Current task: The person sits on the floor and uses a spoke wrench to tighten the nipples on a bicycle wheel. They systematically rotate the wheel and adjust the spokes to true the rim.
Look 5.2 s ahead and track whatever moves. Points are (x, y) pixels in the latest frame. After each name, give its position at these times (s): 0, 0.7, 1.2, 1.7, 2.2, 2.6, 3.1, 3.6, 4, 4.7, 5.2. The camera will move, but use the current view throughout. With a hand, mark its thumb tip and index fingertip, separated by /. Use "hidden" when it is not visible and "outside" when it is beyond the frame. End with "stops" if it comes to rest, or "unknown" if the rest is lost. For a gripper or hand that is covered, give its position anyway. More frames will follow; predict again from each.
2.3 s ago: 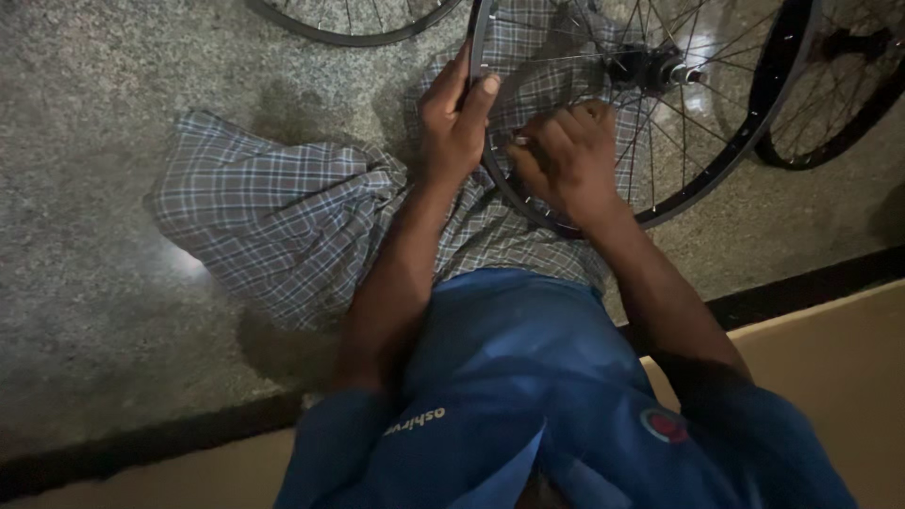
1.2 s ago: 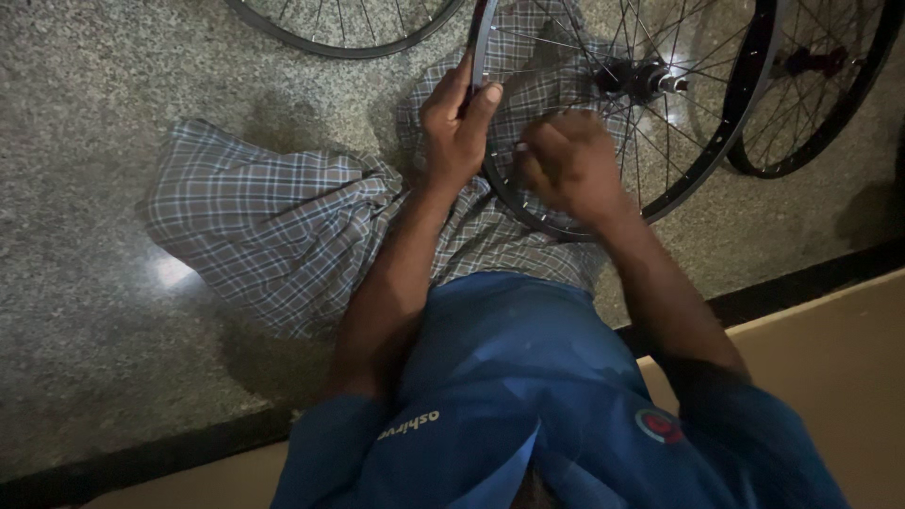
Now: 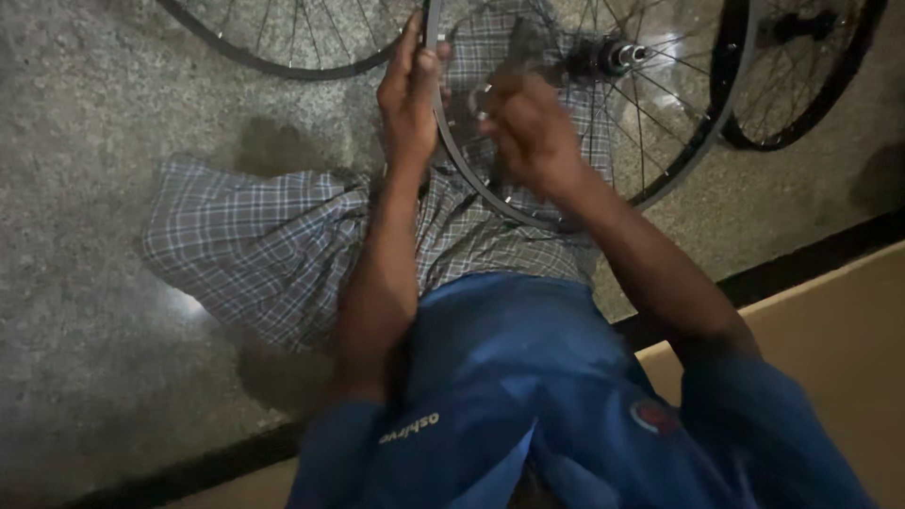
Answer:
black spoked bicycle wheel: (600, 59) (604, 73) (596, 81) (599, 79) (607, 77) (600, 84) (598, 79) stops
ring-shaped metal spoke wrench: (481, 100) (474, 167) (471, 159) (473, 158) (478, 154) (469, 155) (466, 158) (470, 154) (473, 155) (468, 152) (470, 166)
left hand: (427, 64)/(412, 18) (445, 76)/(428, 30) (446, 76)/(438, 36) (454, 79)/(435, 30) (455, 76)/(439, 26) (455, 78)/(438, 31) (450, 78)/(431, 28) (456, 78)/(435, 23) (462, 76)/(442, 24) (458, 74)/(438, 19) (449, 80)/(429, 30)
right hand: (481, 125)/(488, 112) (481, 169)/(470, 145) (483, 171)/(475, 146) (487, 178)/(464, 146) (490, 182)/(491, 166) (479, 159)/(474, 145) (473, 170)/(465, 140) (480, 161)/(470, 139) (484, 160)/(468, 140) (477, 150)/(467, 140) (483, 168)/(473, 158)

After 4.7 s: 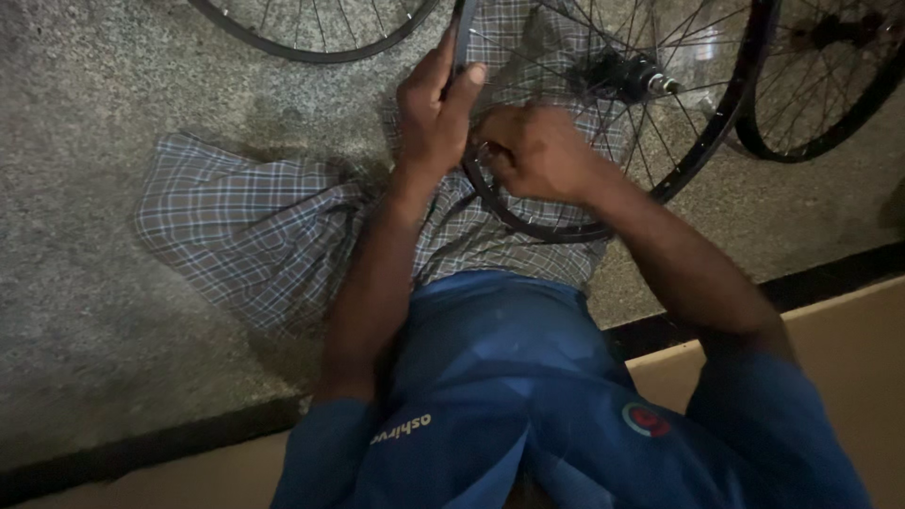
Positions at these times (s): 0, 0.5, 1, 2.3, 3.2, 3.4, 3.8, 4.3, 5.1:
ring-shaped metal spoke wrench: (484, 153) (485, 167) (493, 165) (479, 165) (469, 140) stops
left hand: (477, 71)/(458, 13) (467, 77)/(449, 24) (469, 77)/(453, 22) (447, 83)/(440, 43) (450, 79)/(441, 38) (452, 79)/(443, 40) (453, 85)/(437, 45) (459, 88)/(445, 49) (454, 87)/(437, 46)
right hand: (492, 151)/(483, 140) (498, 169)/(489, 159) (510, 178)/(500, 149) (483, 170)/(472, 135) (486, 139)/(482, 107) (478, 140)/(469, 112) (478, 138)/(469, 114) (483, 148)/(476, 111) (475, 142)/(473, 117)

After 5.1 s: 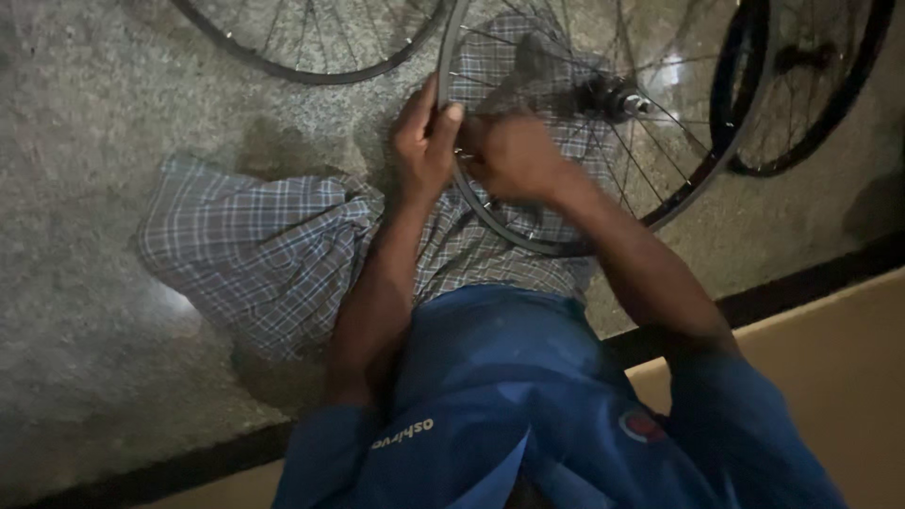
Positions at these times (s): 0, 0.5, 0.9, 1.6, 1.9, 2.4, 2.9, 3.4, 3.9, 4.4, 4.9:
right hand: (472, 159)/(470, 135) (461, 147)/(466, 136) (478, 164)/(469, 132) (480, 171)/(473, 153) (461, 144)/(466, 135) (475, 158)/(469, 131) (478, 155)/(470, 136) (470, 156)/(472, 138) (478, 160)/(473, 133) (470, 164)/(466, 135) (460, 161)/(460, 151)

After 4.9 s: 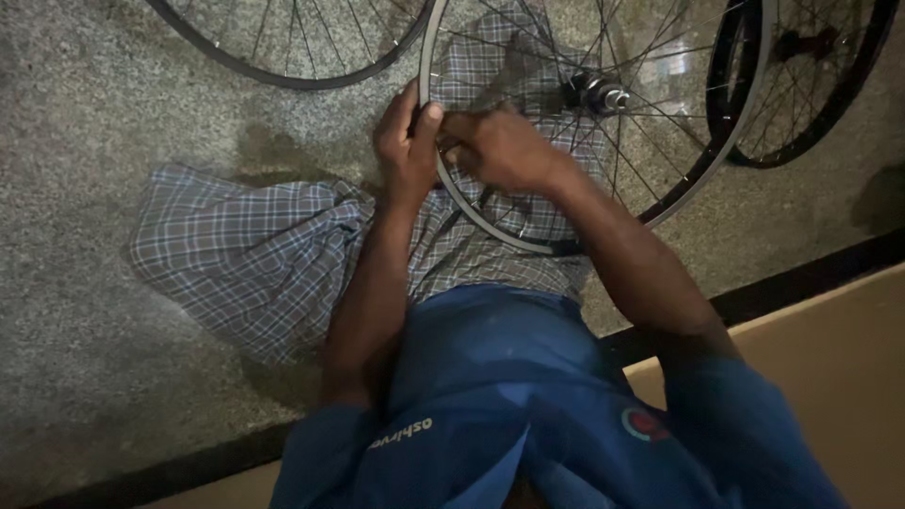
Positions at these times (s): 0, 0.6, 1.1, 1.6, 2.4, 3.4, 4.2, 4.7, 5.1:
ring-shaped metal spoke wrench: (448, 150) (475, 161) (498, 170) (494, 164) (483, 121) (458, 156) (462, 159) (460, 158) (454, 164)
left hand: (435, 109)/(424, 78) (431, 109)/(420, 78) (434, 92)/(410, 53) (417, 101)/(410, 67) (425, 110)/(420, 72) (447, 103)/(427, 60) stops
right hand: (450, 156)/(450, 147) (459, 163)/(464, 152) (494, 183)/(508, 173) (486, 176)/(501, 166) (478, 135)/(489, 128) (462, 149)/(450, 142) (472, 177)/(473, 145) (466, 183)/(473, 168) (472, 180)/(455, 150)

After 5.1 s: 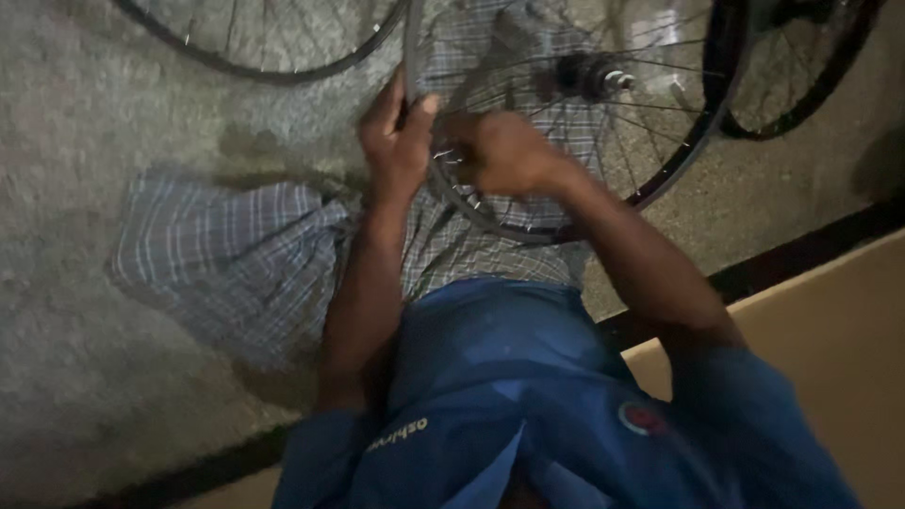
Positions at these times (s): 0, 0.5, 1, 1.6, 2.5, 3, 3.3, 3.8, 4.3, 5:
ring-shaped metal spoke wrench: (447, 156) (445, 155) (446, 150) (440, 154) (449, 149) (465, 157) (460, 157) (467, 157) (456, 154) (448, 144)
left hand: (431, 99)/(411, 55) (428, 102)/(407, 62) (425, 101)/(405, 61) (423, 104)/(402, 66) (434, 92)/(410, 50) (425, 88)/(410, 48) (435, 89)/(416, 41) (447, 75)/(422, 20) (453, 73)/(429, 17) (432, 98)/(417, 57)
right hand: (466, 171)/(447, 141) (453, 159)/(450, 142) (450, 166)/(437, 132) (448, 155)/(447, 136) (461, 161)/(449, 142) (476, 164)/(473, 149) (476, 178)/(476, 165) (480, 152)/(480, 138) (463, 155)/(463, 140) (455, 156)/(457, 138)

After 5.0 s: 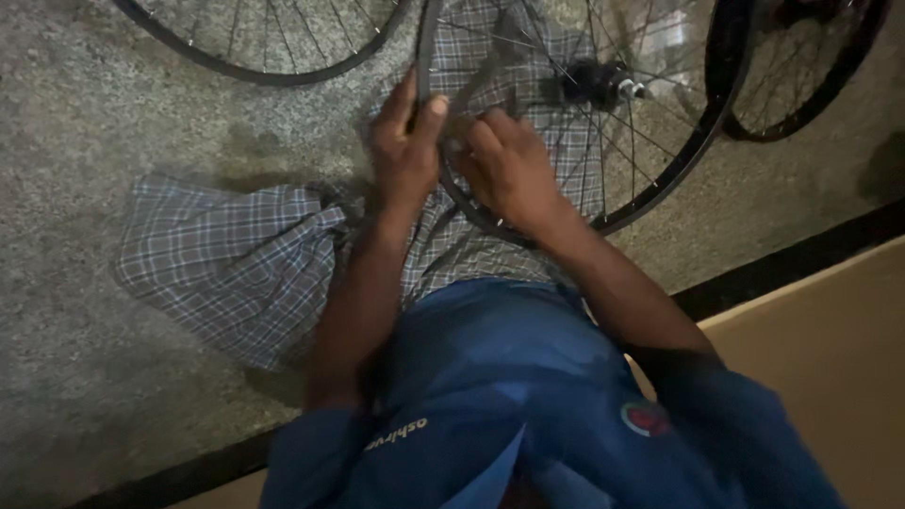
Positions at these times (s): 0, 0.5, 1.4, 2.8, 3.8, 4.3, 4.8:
ring-shaped metal spoke wrench: (455, 146) (476, 152) (464, 152) stops
left hand: (440, 100)/(425, 59) (460, 102)/(438, 57) (453, 110)/(432, 66) (451, 105)/(431, 61) (458, 107)/(439, 61) stops
right hand: (462, 158)/(465, 140) (474, 173)/(472, 137) (472, 181)/(469, 163) (475, 160)/(469, 143) (470, 171)/(464, 136) (470, 172)/(471, 161) (479, 174)/(467, 151)

